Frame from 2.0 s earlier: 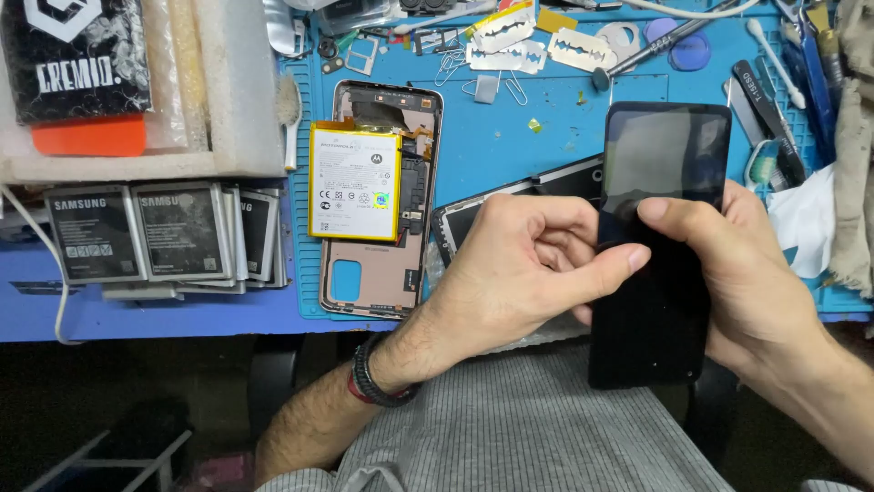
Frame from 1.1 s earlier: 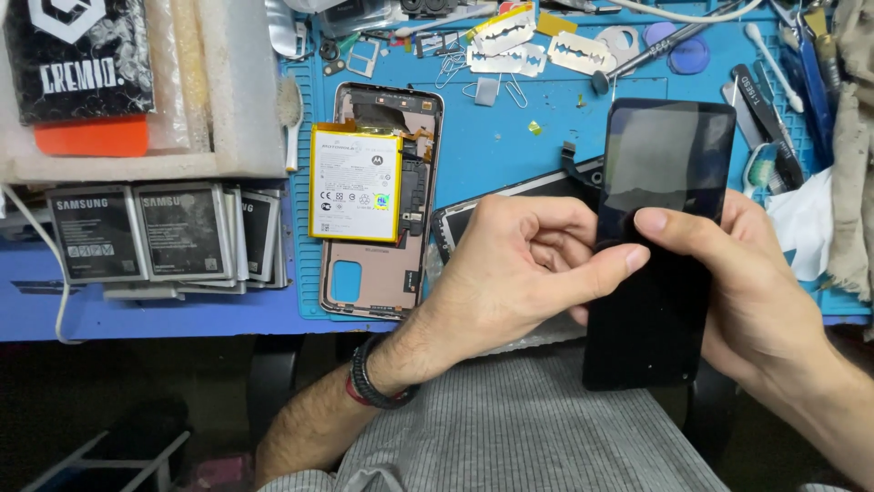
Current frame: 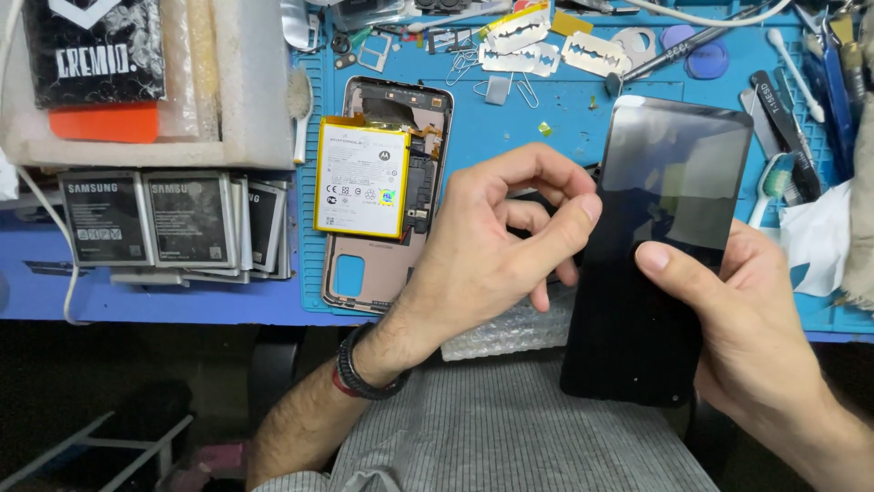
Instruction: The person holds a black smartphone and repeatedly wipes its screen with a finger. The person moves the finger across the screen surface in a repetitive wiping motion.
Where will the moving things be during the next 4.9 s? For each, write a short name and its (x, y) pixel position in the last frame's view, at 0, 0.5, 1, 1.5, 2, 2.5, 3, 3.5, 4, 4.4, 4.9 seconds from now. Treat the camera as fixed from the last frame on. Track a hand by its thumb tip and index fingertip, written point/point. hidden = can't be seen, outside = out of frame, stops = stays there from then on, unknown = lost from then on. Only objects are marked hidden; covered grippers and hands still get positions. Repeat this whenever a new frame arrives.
black smartphone screen: (654, 251) (641, 252) (637, 250) (633, 247) (628, 244) (627, 245) (630, 243) (627, 244) (628, 246) (631, 240) (624, 241)
left hand: (595, 206)/(590, 209) (581, 204)/(577, 204) (580, 207)/(572, 204) (580, 206)/(573, 196) (580, 202)/(567, 196) (581, 202)/(565, 199) (579, 195)/(573, 196) (581, 199)/(568, 199) (584, 200)/(568, 197) (585, 195)/(573, 192) (585, 200)/(568, 201)
right hand: (643, 253)/(629, 218) (629, 248)/(616, 223) (628, 247)/(620, 221) (623, 242)/(613, 213) (622, 240)/(614, 215) (619, 240)/(610, 217) (621, 239)/(610, 208) (619, 240)/(611, 215) (620, 243)/(612, 215) (622, 238)/(611, 209) (618, 240)/(610, 206)

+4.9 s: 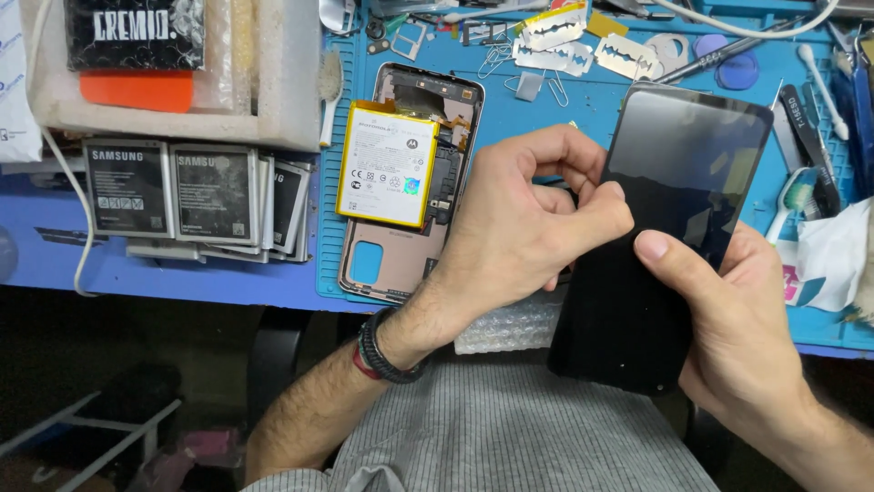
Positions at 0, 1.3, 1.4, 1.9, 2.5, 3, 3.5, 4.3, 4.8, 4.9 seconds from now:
left hand: (622, 196)/(603, 196) (625, 188)/(616, 192) (627, 188)/(615, 192) (622, 195)/(614, 195) (627, 199)/(615, 198) (623, 184)/(619, 176) (617, 184)/(616, 179) (619, 186)/(607, 189) (618, 187)/(601, 192) (619, 187)/(600, 192)

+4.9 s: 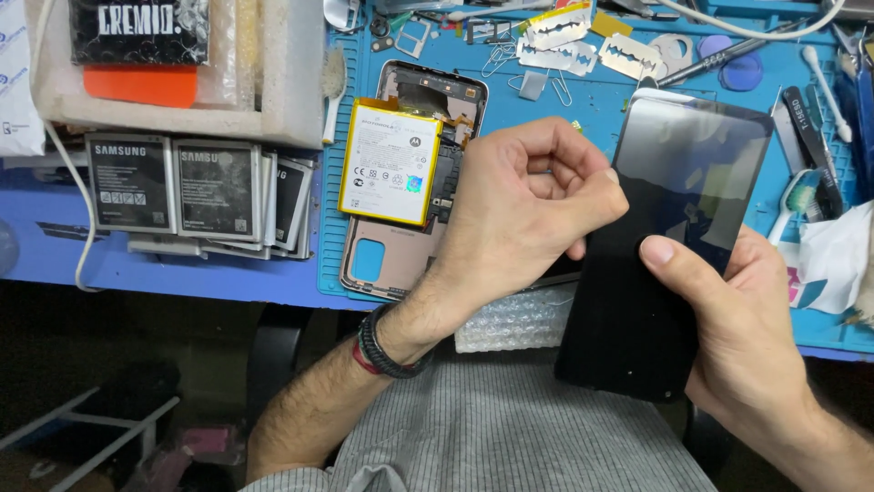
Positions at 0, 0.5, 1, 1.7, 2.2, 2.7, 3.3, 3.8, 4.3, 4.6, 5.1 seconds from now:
left hand: (623, 187)/(603, 192) (630, 182)/(624, 189) (622, 194)/(611, 187) (623, 186)/(603, 199) (633, 187)/(623, 181) (617, 191)/(613, 182) (633, 190)/(623, 184) (608, 191)/(589, 200) (610, 199)/(596, 204) (610, 196)/(599, 205) (618, 194)/(596, 213)
right hand: (650, 242)/(642, 220) (661, 239)/(652, 212) (653, 244)/(641, 214) (653, 245)/(644, 221) (661, 237)/(650, 210) (646, 246)/(633, 213) (658, 246)/(643, 215) (633, 244)/(623, 215) stops

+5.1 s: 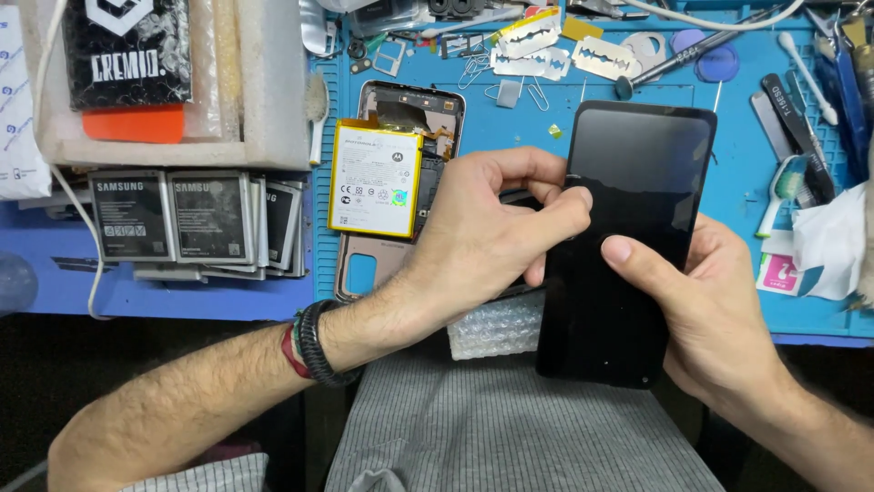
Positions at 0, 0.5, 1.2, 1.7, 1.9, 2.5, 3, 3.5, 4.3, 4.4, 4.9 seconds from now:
left hand: (591, 193)/(571, 213) (597, 199)/(591, 210) (603, 187)/(594, 202) (595, 191)/(592, 205) (598, 191)/(596, 202) (594, 189)/(592, 206) (609, 192)/(583, 216) (603, 191)/(606, 202) (607, 206)/(605, 206) (614, 197)/(607, 211) (629, 216)/(619, 222)
right hand: (610, 244)/(602, 212) (613, 247)/(603, 212) (615, 241)/(605, 208) (606, 247)/(597, 210) (608, 246)/(600, 206) (605, 241)/(601, 211) (608, 235)/(597, 200) (606, 240)/(599, 210) (617, 228)/(614, 204) (615, 234)/(608, 207) (658, 208)/(632, 208)

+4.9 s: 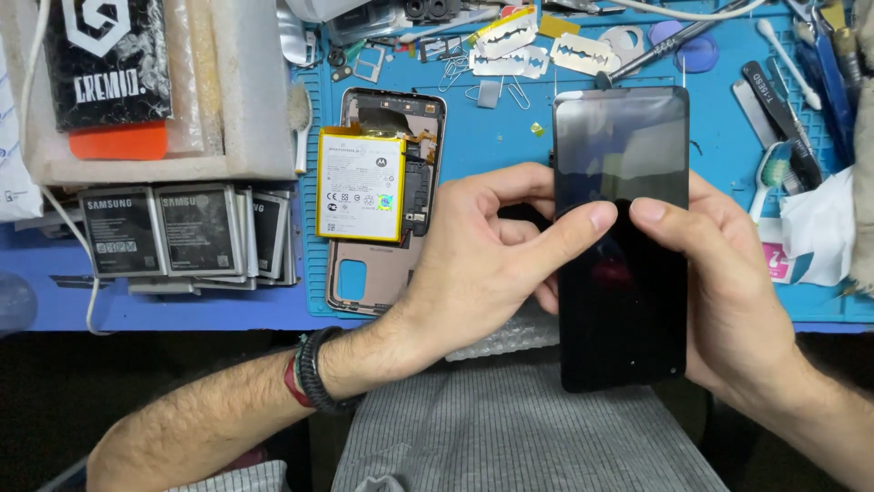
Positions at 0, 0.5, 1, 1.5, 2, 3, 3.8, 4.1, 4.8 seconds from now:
left hand: (605, 213)/(599, 219) (617, 234)/(600, 242) (608, 231)/(596, 239) (601, 237)/(593, 244) (600, 233)/(585, 248) (593, 232)/(587, 235) stops
right hand: (638, 204)/(614, 204) (634, 205)/(620, 220) (625, 202)/(617, 208) (619, 204)/(639, 233) (620, 207)/(626, 221) (628, 204)/(626, 215) (638, 202)/(608, 183) (644, 200)/(609, 176) (661, 198)/(645, 196)

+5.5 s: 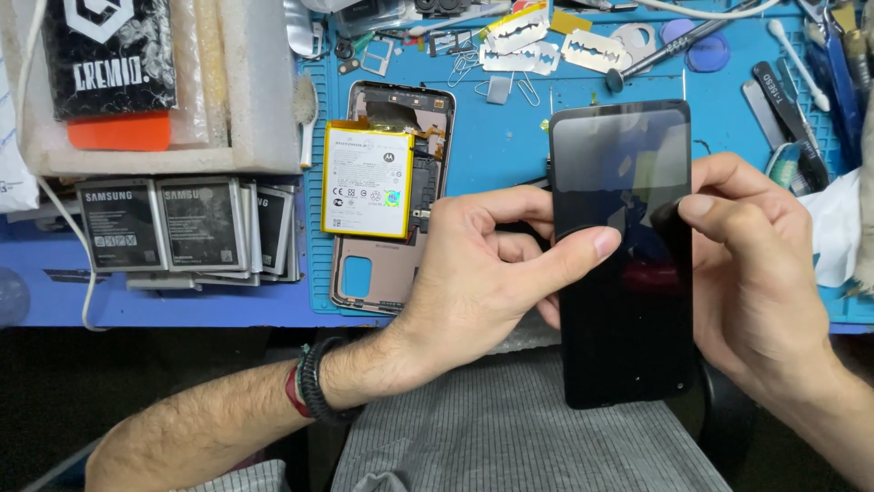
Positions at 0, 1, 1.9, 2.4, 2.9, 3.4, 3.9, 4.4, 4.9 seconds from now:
right hand: (685, 201)/(680, 196) (692, 198)/(684, 201) (683, 188)/(673, 194) (677, 187)/(674, 202) (682, 187)/(673, 199) (676, 190)/(662, 196) (669, 193)/(651, 194) (663, 198)/(636, 190) (656, 199)/(628, 197)

